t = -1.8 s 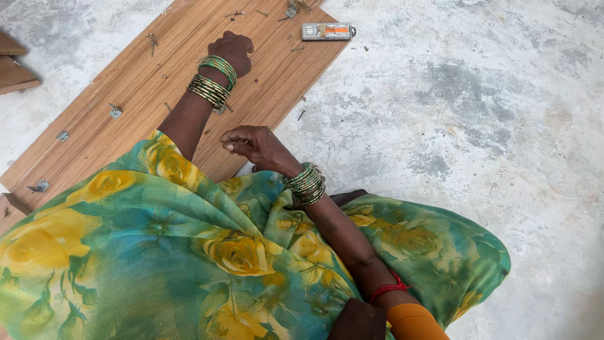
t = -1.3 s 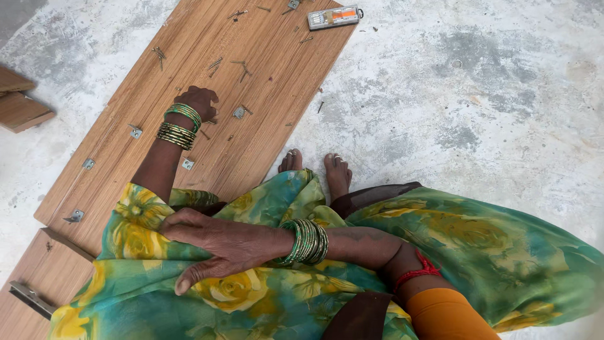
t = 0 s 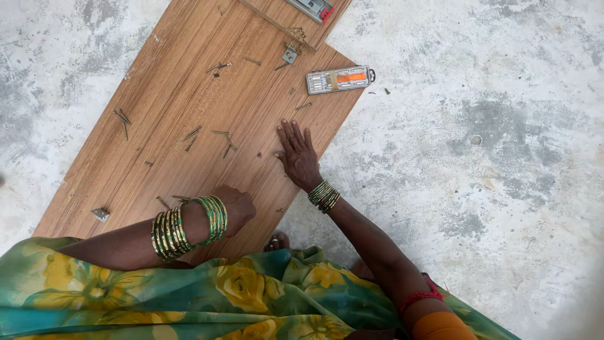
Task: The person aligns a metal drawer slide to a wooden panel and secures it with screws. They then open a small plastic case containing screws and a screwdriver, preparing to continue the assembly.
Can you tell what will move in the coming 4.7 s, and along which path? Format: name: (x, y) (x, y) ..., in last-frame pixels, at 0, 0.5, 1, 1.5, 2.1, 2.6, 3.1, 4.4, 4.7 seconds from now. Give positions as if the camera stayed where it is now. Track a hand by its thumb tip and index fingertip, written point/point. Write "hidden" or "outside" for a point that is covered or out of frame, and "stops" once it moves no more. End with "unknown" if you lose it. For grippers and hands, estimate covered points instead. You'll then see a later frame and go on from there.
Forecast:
clear-lidded plastic screwdriver case: (340, 79) (340, 79) (340, 79) (340, 79) (384, 89) (366, 109) (350, 115) (325, 136) (325, 136)
left hand: (229, 227)/(234, 220) (256, 189)/(264, 177) (239, 231)/(240, 231) (318, 284)/(313, 276) (393, 267)/(390, 258) (509, 112)/(512, 98) (319, 148)/(313, 135) (321, 128)/(312, 111) (329, 101)/(320, 86)
right hand: (274, 155)/(279, 127) (287, 151)/(291, 124) (284, 140)/(288, 114) (294, 115)/(291, 107) (365, 110)/(361, 87) (351, 119)/(343, 100) (365, 123)/(357, 103) (395, 42)/(388, 46) (399, 26)/(400, 36)

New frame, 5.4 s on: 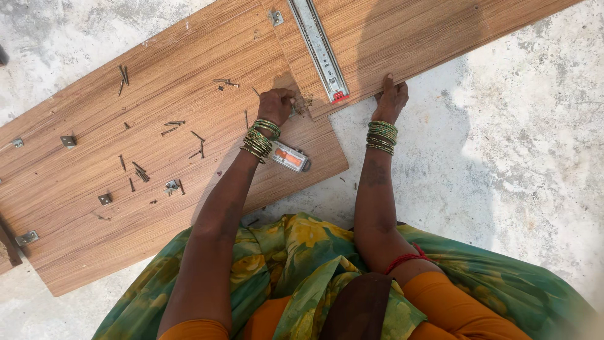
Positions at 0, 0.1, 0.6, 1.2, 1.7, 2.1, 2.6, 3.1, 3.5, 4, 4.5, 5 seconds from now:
clear-lidded plastic screwdriver case: (288, 156) (288, 156) (288, 156) (288, 156) (288, 156) (288, 156) (288, 156) (288, 156) (288, 156) (270, 145) (241, 148) (234, 135)
left hand: (292, 100)/(293, 94) (290, 96)/(291, 94) (290, 91)/(286, 92) (279, 102)/(275, 93) (283, 100)/(274, 89) (286, 102)/(279, 93) (285, 100)/(279, 93) (211, 135)/(201, 127) (187, 188)/(163, 187) (182, 190)/(171, 185) (190, 157)/(176, 151) (201, 138)/(213, 119)
right hand: (390, 75)/(392, 75) (390, 75)/(394, 75) (383, 75)/(403, 72) (288, 116)/(275, 90) (286, 111)/(277, 89) (289, 117)/(280, 89) (289, 111)/(279, 88) (253, 118)/(241, 98) (227, 171)/(216, 156) (249, 153)/(231, 133) (215, 147)/(211, 128) (207, 133)/(202, 108)

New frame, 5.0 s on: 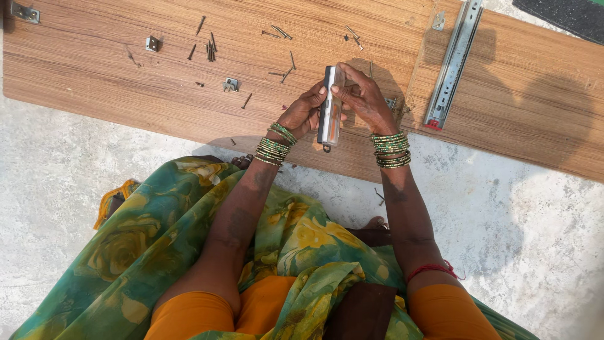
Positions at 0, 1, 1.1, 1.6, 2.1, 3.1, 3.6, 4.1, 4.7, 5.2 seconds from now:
clear-lidded plastic screwdriver case: (330, 107) (329, 64) (329, 64) (332, 67) (319, 67) (387, 35) (413, 21) (396, 45) (388, 44) (382, 48)
orange screwdriver handle: hidden hidden hidden hidden hidden hidden hidden (402, 72) (390, 69) (383, 72)
bunch of metal screwdriver bits: hidden hidden hidden hidden hidden hidden hidden (387, 14) (379, 14) (374, 20)
left hand: (321, 88)/(335, 81) (314, 58)/(327, 41) (316, 60)/(327, 42) (304, 64)/(328, 42) (292, 52)/(327, 41) (372, 26)/(391, 5) (415, 45)/(419, 1) (370, 34)/(390, 25) (361, 35)/(381, 29) (356, 35)/(376, 27)
right hand: (333, 90)/(341, 66) (348, 113)/(351, 73) (347, 113)/(354, 72) (336, 112)/(355, 64) (339, 118)/(339, 77) (382, 91)/(415, 40) (442, 62)/(438, 34) (439, 44)/(430, 56) (449, 32)/(432, 45) (438, 42)/(434, 33)

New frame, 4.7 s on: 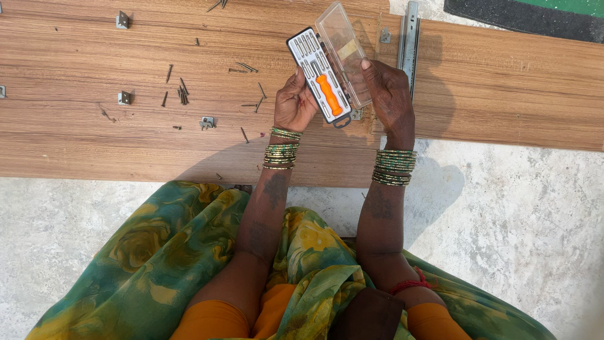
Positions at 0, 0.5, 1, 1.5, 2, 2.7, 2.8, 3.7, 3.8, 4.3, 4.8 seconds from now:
clear-lidded plastic screwdriver case: (323, 74) (319, 76) (313, 77) (304, 76) (301, 76) (301, 75) (301, 74) (300, 75) (297, 74) (295, 91) (303, 99)
orange screwdriver handle: (328, 94) (323, 98) (320, 97) (316, 96) (314, 94) (311, 92) (310, 89) (306, 94) (305, 94) (304, 107) (306, 117)
bunch of metal screwdriver bits: (308, 52) (305, 57) (299, 58) (292, 59) (289, 60) (294, 63) (295, 64) (291, 73) (288, 72) (281, 77) (292, 85)
left hand: (297, 71)/(312, 64) (292, 72)/(307, 62) (288, 72)/(301, 65) (281, 74)/(296, 66) (281, 75)/(294, 69) (285, 76)/(299, 69) (287, 75)/(301, 69) (286, 86)/(299, 80) (283, 88)/(294, 81) (273, 88)/(284, 81) (282, 91)/(292, 84)
right hand: (365, 60)/(356, 71) (359, 68)/(355, 61) (341, 80)/(356, 47) (314, 106)/(323, 80) (313, 101)/(319, 77) (309, 97)/(305, 80) (308, 94)/(308, 83) (300, 94)/(310, 96) (301, 96)/(310, 90) (324, 90)/(325, 84) (326, 99)/(324, 88)

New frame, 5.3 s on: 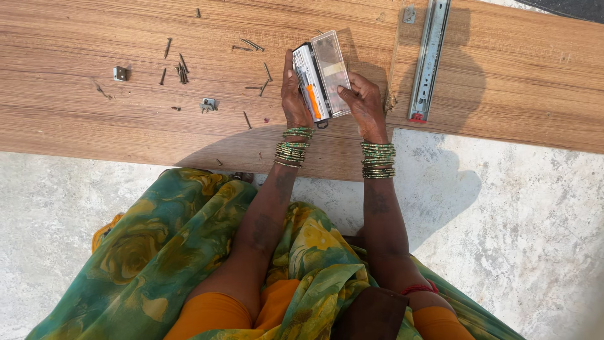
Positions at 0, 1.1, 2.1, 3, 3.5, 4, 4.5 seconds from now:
clear-lidded plastic screwdriver case: (317, 80) (328, 79) (327, 100) stops
orange screwdriver handle: (312, 101) (309, 108) (301, 114) (322, 111) (322, 110) (321, 112) (322, 119)
bunch of metal screwdriver bits: (301, 71) (302, 86) (303, 82) (296, 97) (293, 99) (284, 102) (281, 107)
left hand: (288, 70)/(290, 51) (287, 83)/(298, 68) (285, 84)/(302, 66) (281, 91)/(299, 79) (285, 92)/(297, 86) (262, 85)/(291, 88) (266, 87)/(289, 94)
right hand: (336, 87)/(335, 71) (348, 93)/(343, 81) (341, 100)/(345, 93) (322, 115)/(316, 112) (323, 115)/(313, 106) (316, 121)/(312, 110) (308, 127)/(313, 120)

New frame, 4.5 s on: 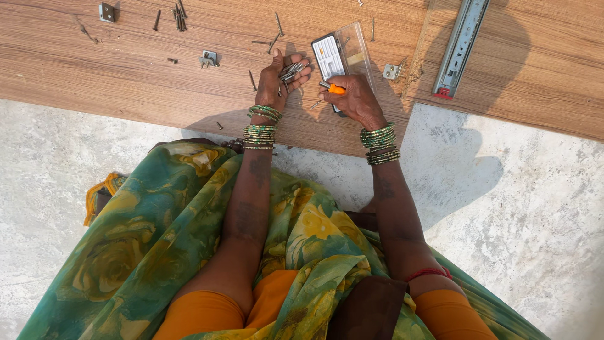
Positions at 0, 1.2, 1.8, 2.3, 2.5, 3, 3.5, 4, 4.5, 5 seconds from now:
orange screwdriver handle: (336, 89) (309, 104) (339, 76) (392, 57) (392, 57) (387, 59) (387, 60) (360, 41) (251, 44) (256, 85)
bunch of metal screwdriver bits: (291, 73) (294, 75) (296, 78) (324, 68) (326, 61) (316, 48) (319, 56) (280, 62) (230, 90) (224, 104)
single metal screwdriver bit: (315, 104) (303, 99) (318, 77) hidden hidden hidden hidden hidden hidden hidden
left hand: (275, 49)/(300, 58) (283, 55)/(300, 64) (270, 54)/(304, 65) (323, 53)/(333, 50) (315, 47)/(329, 43) (290, 42)/(315, 29) (288, 46)/(320, 36) (282, 54)/(285, 49) (203, 79)/(228, 71) (224, 100)/(224, 91)
right hand: (319, 97)/(326, 90) (314, 103)/(315, 92) (320, 80)/(317, 74) (371, 57)/(371, 51) (373, 56)/(373, 51) (369, 59)/(369, 54) (370, 56)/(368, 53) (341, 40)/(339, 38) (238, 57)/(239, 57) (244, 98)/(245, 94)

